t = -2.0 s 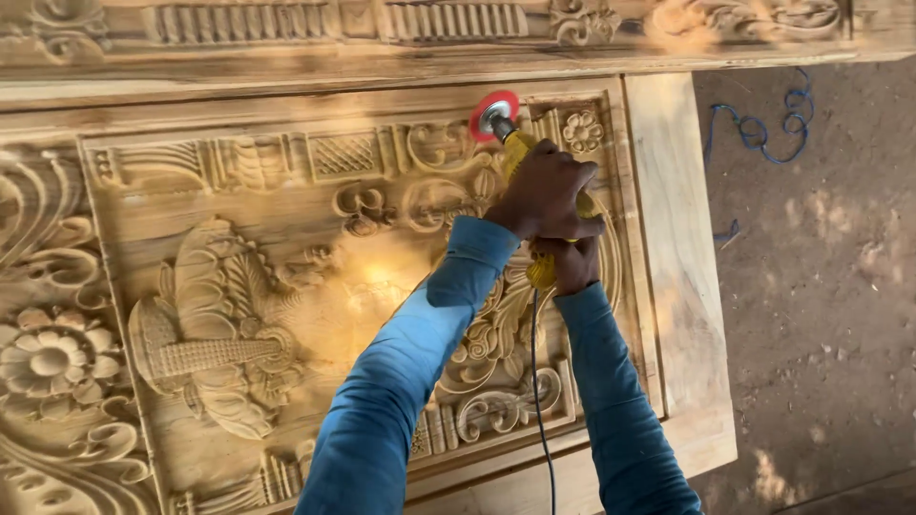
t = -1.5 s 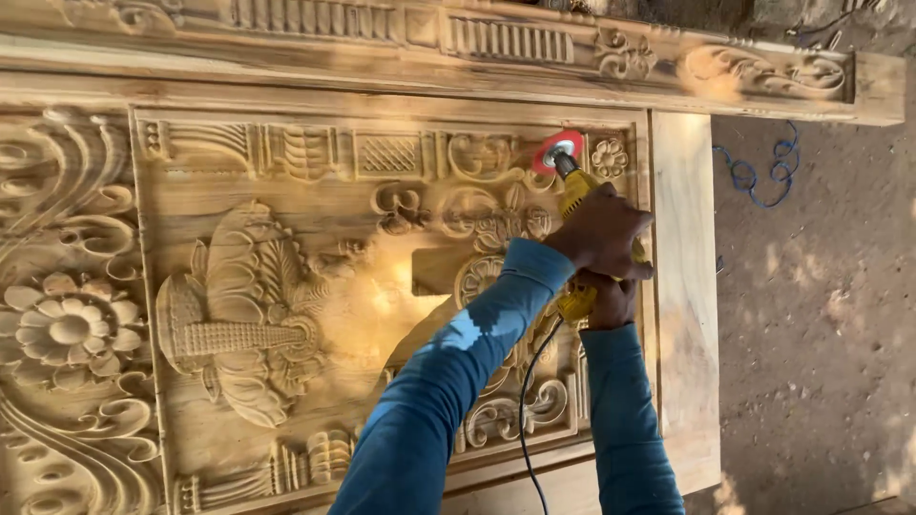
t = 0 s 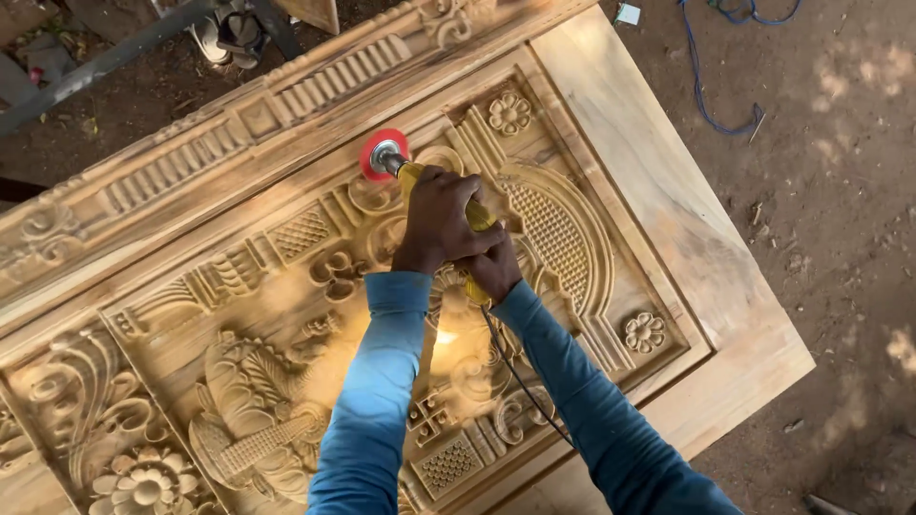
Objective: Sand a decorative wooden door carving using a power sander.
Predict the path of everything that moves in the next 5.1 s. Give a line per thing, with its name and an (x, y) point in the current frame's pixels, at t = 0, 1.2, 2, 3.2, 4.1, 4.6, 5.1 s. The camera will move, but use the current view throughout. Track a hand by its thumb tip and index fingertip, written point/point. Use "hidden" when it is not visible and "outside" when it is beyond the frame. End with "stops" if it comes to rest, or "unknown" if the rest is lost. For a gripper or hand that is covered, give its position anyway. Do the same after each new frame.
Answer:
yellow power drill with red sanding wheel: (432, 195) (535, 120) (622, 179) outside outside outside outside
left hand: (503, 230)/(477, 204) (629, 95)/(590, 103) (722, 171)/(672, 151) outside outside outside outside
right hand: (457, 252)/(456, 246) (592, 147)/(579, 135) (668, 211)/(660, 186) outside outside outside outside

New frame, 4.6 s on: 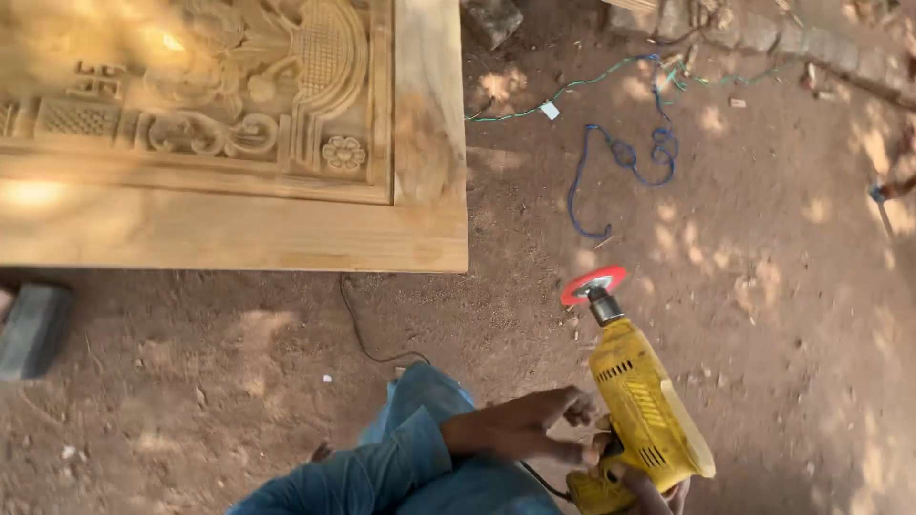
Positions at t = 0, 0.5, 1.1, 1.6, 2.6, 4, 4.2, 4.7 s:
yellow power drill with red sanding wheel: (637, 401) (598, 195) (541, 15) outside outside outside (436, 22) (417, 82)
left hand: (589, 452)/(587, 413) (597, 189)/(607, 204) outside/(565, 16) outside outside outside outside (460, 25)/(421, 35)
right hand: (622, 470)/(640, 420) (630, 238)/(617, 208) (579, 36)/(554, 27) outside (467, 4)/outside (490, 48)/(478, 39) (490, 71)/(482, 65) (469, 98)/(459, 99)

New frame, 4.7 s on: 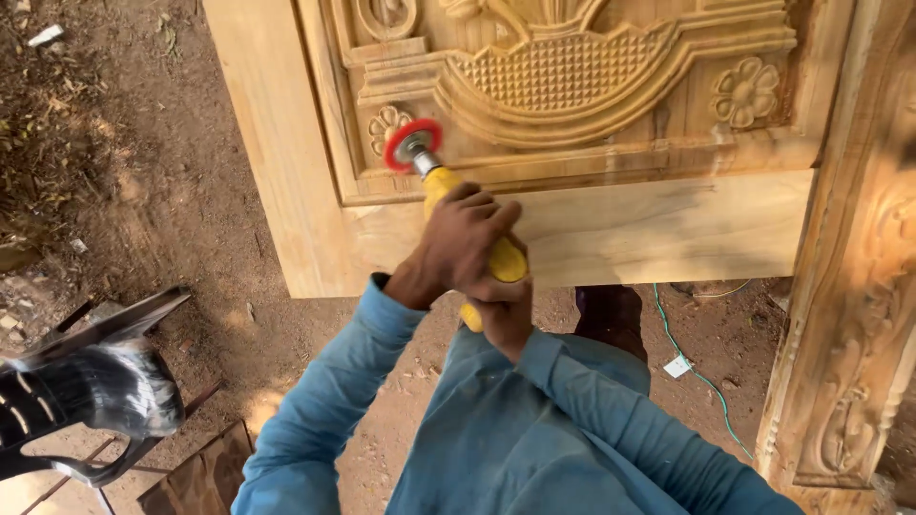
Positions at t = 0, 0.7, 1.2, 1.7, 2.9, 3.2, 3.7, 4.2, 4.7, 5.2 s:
yellow power drill with red sanding wheel: (461, 217) (706, 208) (781, 148) (739, 208) (782, 154) (777, 160) (787, 151) (785, 93) (795, 100) (757, 135)
left hand: (526, 284)/(508, 223) (768, 307)/(764, 227) (884, 238)/(874, 141) (847, 304)/(834, 215) (847, 264)/(860, 175) (851, 267)/(859, 180) (873, 259)/(885, 159) (891, 201)/(878, 101) (873, 208)/outside (848, 224)/(839, 149)
right hand: (467, 288)/(472, 273) (675, 290)/(677, 275) (757, 236)/(749, 234) (711, 287)/(744, 254) (722, 258)/(729, 244) (724, 268)/(728, 256) (740, 272)/(742, 259) (740, 212)/(744, 193) (715, 242)/(721, 223) (733, 225)/(766, 191)

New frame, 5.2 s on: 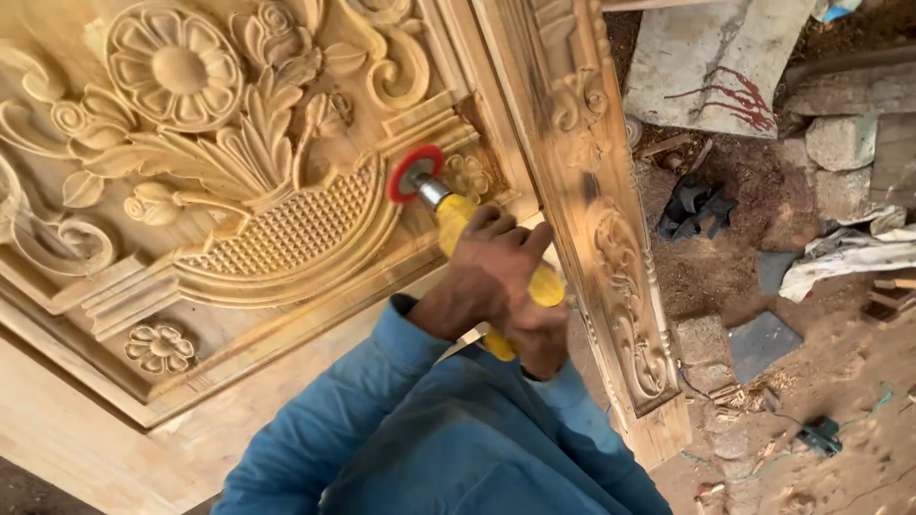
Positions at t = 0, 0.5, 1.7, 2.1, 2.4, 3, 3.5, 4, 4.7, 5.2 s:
yellow power drill with red sanding wheel: (481, 243) (576, 196) (584, 124) (601, 168) (594, 128) (594, 89) (602, 131) (575, 120) (578, 171) (583, 192)
left hand: (560, 307)/(533, 249) (668, 231)/(610, 197) (695, 101)/(621, 87) (699, 140)/(630, 128) (699, 88)/(626, 89) (708, 35)/(640, 43) (711, 88)/(644, 98) (689, 87)/(623, 83) (678, 134)/(616, 145) (685, 166)/(614, 171)
right hand: (499, 315)/(510, 277) (652, 265)/(641, 252) (668, 176)/(655, 120) (698, 219)/(689, 188) (692, 174)/(673, 135) (690, 130)/(663, 84) (690, 172)/(661, 129) (651, 190)/(644, 140) (660, 224)/(648, 179) (662, 251)/(655, 210)

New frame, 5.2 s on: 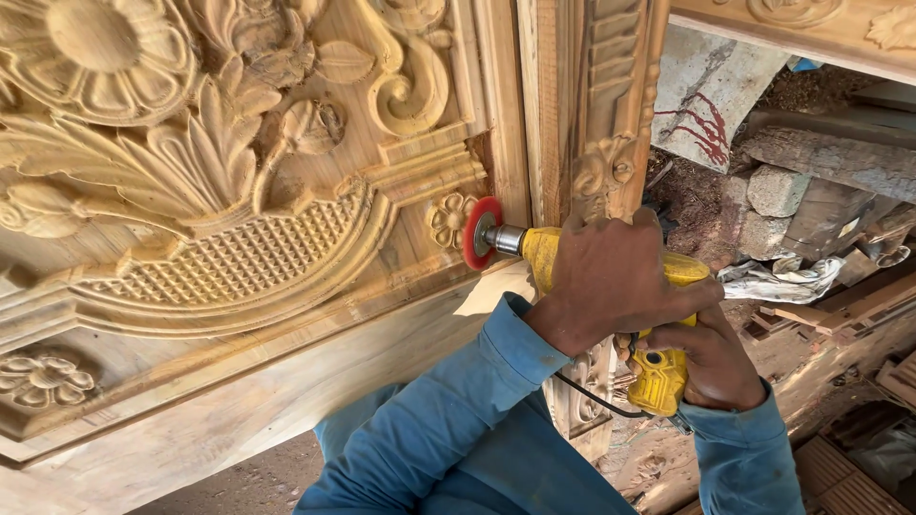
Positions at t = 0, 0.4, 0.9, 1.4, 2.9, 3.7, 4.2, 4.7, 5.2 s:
yellow power drill with red sanding wheel: (590, 266) (591, 244) (577, 278) (596, 217) (486, 220) (435, 245) (420, 260) (406, 252) (491, 171)
left hand: (716, 296)/(633, 265) (733, 255)/(648, 239) (708, 305)/(626, 270) (753, 233)/(646, 217) (586, 331)/(544, 234) (494, 367)/(473, 304) (495, 382)/(456, 305) (505, 365)/(468, 272) (595, 288)/(570, 178)
right hand: (652, 340)/(651, 292) (659, 320)/(653, 285) (640, 359)/(637, 322) (664, 298)/(661, 254) (504, 307)/(521, 287) (438, 332)/(447, 319) (442, 341)/(438, 337) (424, 332)/(432, 307) (506, 258)/(510, 239)

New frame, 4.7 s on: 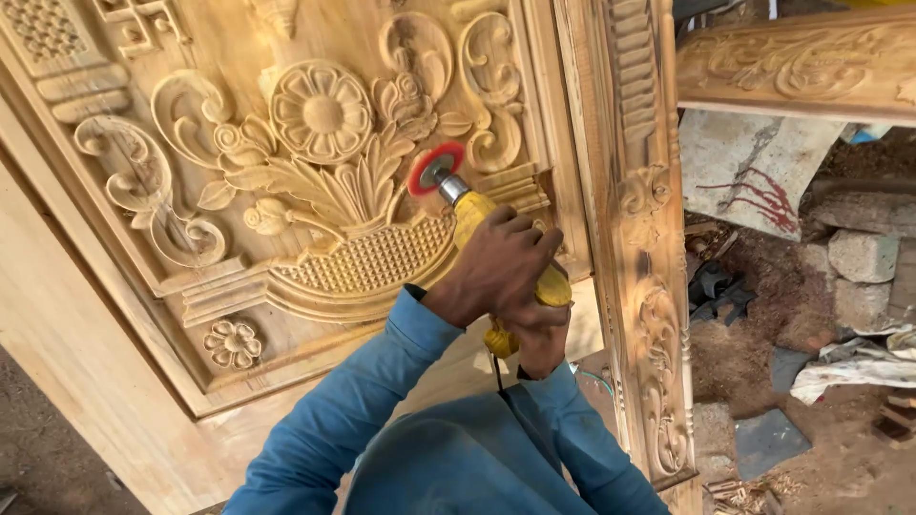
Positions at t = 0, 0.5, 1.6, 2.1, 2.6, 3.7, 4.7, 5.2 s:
yellow power drill with red sanding wheel: (492, 243) (554, 186) (570, 84) (583, 78) (618, 137) (598, 123) (540, 74) (557, 109)
left hand: (572, 320)/(539, 250) (640, 254)/(612, 177) (677, 13)/(607, 29) (681, 12)/(622, 48) (712, 88)/(645, 95) (712, 144)/(642, 93) (637, 120)/(587, 58) (667, 114)/(603, 76)
right hand: (505, 319)/(511, 297) (570, 262)/(573, 247) (664, 97)/(631, 53) (675, 103)/(650, 51) (703, 173)/(681, 127) (645, 203)/(650, 158) (578, 158)/(595, 121) (611, 174)/(608, 126)

